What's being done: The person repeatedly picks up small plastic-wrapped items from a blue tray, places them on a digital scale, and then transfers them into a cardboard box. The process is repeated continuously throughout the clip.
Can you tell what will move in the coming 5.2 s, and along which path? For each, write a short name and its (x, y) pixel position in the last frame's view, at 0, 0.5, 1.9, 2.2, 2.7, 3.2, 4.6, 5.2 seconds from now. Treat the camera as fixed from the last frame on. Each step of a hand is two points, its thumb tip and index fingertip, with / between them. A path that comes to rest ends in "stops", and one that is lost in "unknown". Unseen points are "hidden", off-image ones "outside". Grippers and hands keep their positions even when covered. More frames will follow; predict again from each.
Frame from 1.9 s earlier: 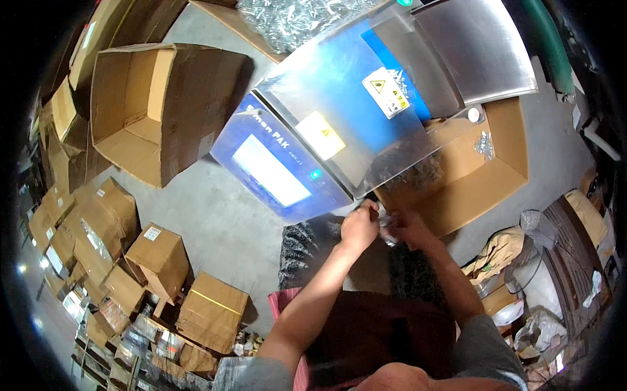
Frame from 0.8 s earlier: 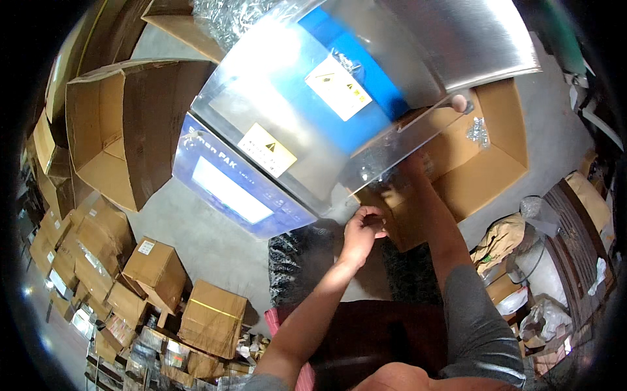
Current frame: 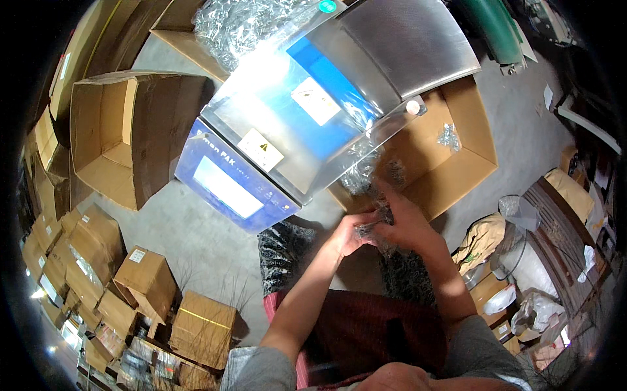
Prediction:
bunch of clear screw bags: (377, 227) (373, 241) (370, 248) (369, 247) (373, 246) (373, 243) (373, 236) (366, 238)
clear bag of screws: hidden hidden (404, 178) (422, 170) (420, 163) (355, 80) hidden hidden
left hand: (372, 214)/(380, 209) (370, 239)/(378, 232) (368, 235)/(380, 220) (366, 238)/(383, 220) (368, 234)/(380, 217) (372, 234)/(383, 217) (370, 225)/(379, 209) (364, 219)/(372, 216)
right hand: (382, 229)/(381, 181) (367, 227)/(363, 190) (411, 168)/(398, 153) (427, 157)/(417, 149) (427, 154)/(417, 146) (415, 148)/(410, 133) (390, 153)/(381, 145) (369, 211)/(365, 207)

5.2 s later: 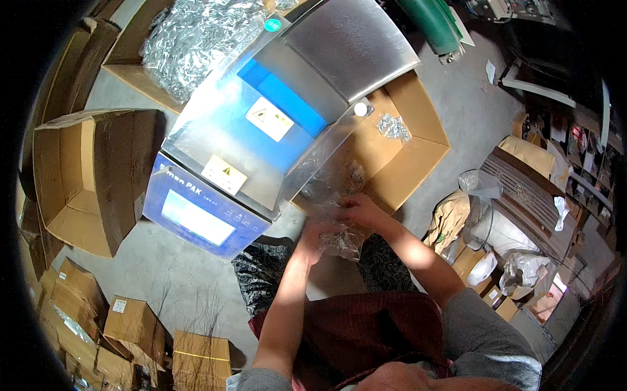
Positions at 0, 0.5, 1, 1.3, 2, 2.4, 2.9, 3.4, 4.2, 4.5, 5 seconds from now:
bunch of clear screw bags: (339, 239) (339, 230) (323, 222) (325, 227) (328, 233) (326, 233) (323, 233) (325, 232) (318, 229) (322, 225) (316, 236)
clear bag of screws: hidden hidden (339, 194) (333, 180) (345, 185) hidden hidden hidden hidden hidden hidden
clear bag of screws: hidden hidden hidden hidden hidden hidden (338, 183) (304, 176) (271, 166) stops
clear bag of screws: hidden hidden hidden hidden hidden hidden hidden hidden (354, 156) (346, 158) (301, 158)
left hand: (333, 223)/(340, 217) (330, 216)/(335, 207) (316, 212)/(318, 200) (323, 215)/(323, 203) (328, 221)/(328, 210) (326, 224)/(325, 213) (322, 224)/(320, 212) (327, 222)/(327, 213) (311, 223)/(314, 213) (317, 221)/(318, 209) (313, 234)/(316, 205)
right hand: (336, 214)/(332, 211) (323, 177)/(317, 162) (341, 191)/(338, 190) (347, 174)/(344, 170) (354, 184)/(350, 182) (343, 155)/(339, 143) (340, 167)/(340, 153) (335, 200)/(326, 170) (348, 163)/(358, 152) (344, 160)/(348, 150) (331, 219)/(336, 183)

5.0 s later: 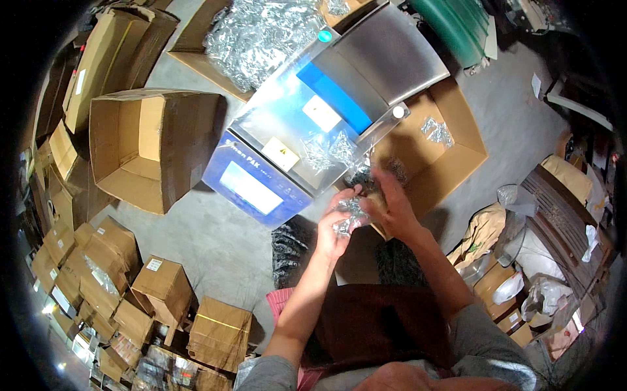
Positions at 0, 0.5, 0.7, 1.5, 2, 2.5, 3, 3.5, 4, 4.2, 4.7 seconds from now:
bunch of clear screw bags: (349, 217) (343, 223) (353, 219) (339, 254) (339, 249) (340, 249) (370, 221) (373, 221) (362, 214) (365, 213) (365, 208)
clear bag of screws: hidden hidden hidden (387, 181) (401, 167) (350, 94) (350, 94) hidden hidden hidden hidden
left hand: (346, 215)/(353, 191) (341, 215)/(344, 193) (347, 208)/(355, 198) (343, 245)/(347, 237) (343, 254)/(340, 239) (341, 250)/(340, 242) (368, 228)/(368, 220) (372, 227)/(371, 217) (359, 224)/(358, 213) (359, 221)/(359, 211) (360, 213)/(364, 208)
right hand: (363, 203)/(371, 174) (382, 173)/(389, 144) (361, 228)/(355, 203) (392, 183)/(389, 175) (411, 172)/(405, 164) (412, 130)/(401, 121) (394, 153)/(392, 146) (379, 224)/(374, 218) (368, 139)/(366, 134) (393, 177)/(386, 159) (419, 169)/(391, 136)

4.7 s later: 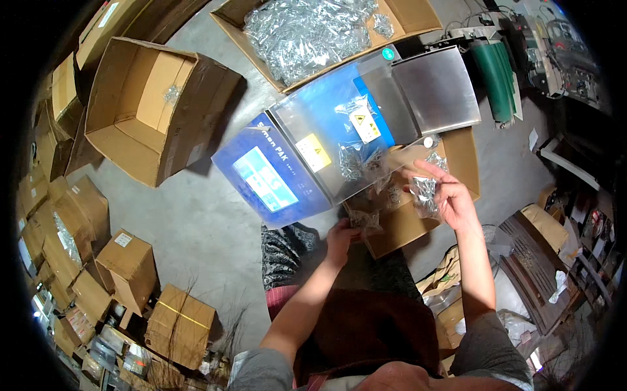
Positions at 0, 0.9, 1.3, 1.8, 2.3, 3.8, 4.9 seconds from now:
bunch of clear screw bags: (364, 223) (363, 228) (362, 227) (361, 231) (352, 231) (357, 231) (351, 229)
clear bag of screws: (424, 194) (436, 175) (432, 155) (387, 112) (387, 112) hidden hidden
left hand: (359, 227)/(363, 223) (354, 230)/(357, 224) (354, 232)/(358, 225) (350, 233)/(354, 227) (345, 233)/(348, 225) stops
right hand: (441, 198)/(419, 162) (451, 176)/(442, 167) (450, 158)/(440, 155) (428, 169)/(423, 160) (383, 171)/(384, 168) (380, 169)/(386, 161) (412, 182)/(417, 174)

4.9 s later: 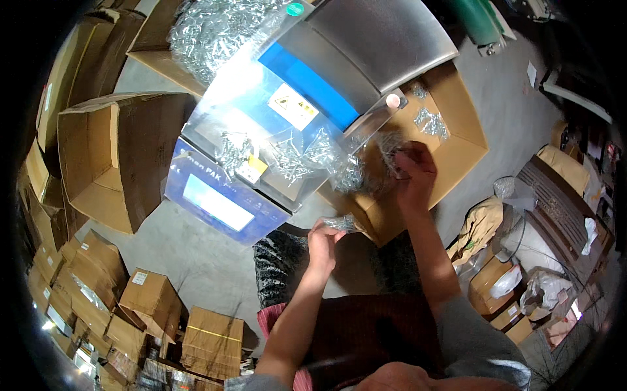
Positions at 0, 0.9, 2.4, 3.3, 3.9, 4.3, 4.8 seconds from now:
bunch of clear screw bags: (340, 224) (342, 217) (356, 213) hidden hidden hidden hidden
clear bag of screws: (390, 156) (366, 162) (273, 138) stops
bunch of clear screw bags: hidden hidden hidden hidden (353, 185) (384, 195) (371, 242)
left hand: (335, 230)/(334, 218) (334, 222)/(334, 215) (344, 214)/(346, 209) (337, 218)/(340, 209) (344, 224)/(344, 215) (367, 202)/(374, 199) (364, 223)/(378, 223)
right hand: (395, 157)/(399, 144) (385, 134)/(374, 128) (364, 155)/(357, 126) (388, 148)/(389, 136) (347, 173)/(346, 155) (396, 201)/(393, 177) (390, 246)/(380, 222)

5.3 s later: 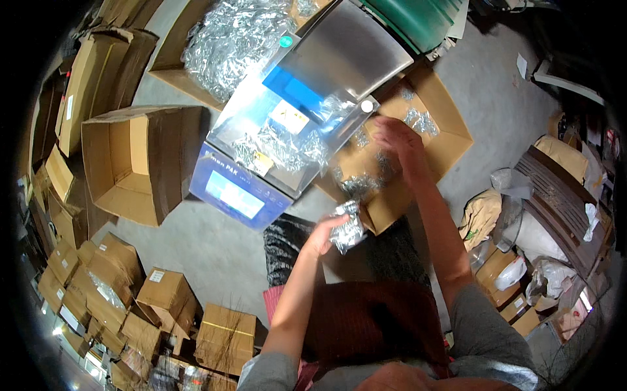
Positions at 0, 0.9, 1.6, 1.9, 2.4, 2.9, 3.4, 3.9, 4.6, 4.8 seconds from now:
bunch of clear screw bags: (347, 227) (354, 217) (351, 221) (354, 225) (350, 222) (345, 214) (351, 214) (343, 215) (348, 214) (349, 213)
clear bag of screws: hidden hidden (364, 154) (396, 142) (309, 95) (309, 95) hidden hidden hidden hidden
clear bag of screws: hidden hidden hidden hidden hidden hidden hidden (375, 156) (379, 150) (396, 148)
left hand: (346, 216)/(353, 212) (350, 207)/(360, 202) (349, 217)/(361, 210) (344, 212)/(360, 208) (340, 210)/(354, 205) (334, 200)/(347, 198) (341, 199)/(357, 201) (338, 202)/(349, 198) (344, 203)/(355, 197) (345, 201)/(357, 197)
right hand: (383, 133)/(378, 123) (343, 149)/(340, 141) (377, 148)/(366, 142) (403, 142)/(398, 135) (368, 125)/(368, 122) (385, 141)/(384, 137) (346, 151)/(337, 139) (377, 143)/(376, 137) (389, 158)/(380, 137) (398, 156)/(390, 140)

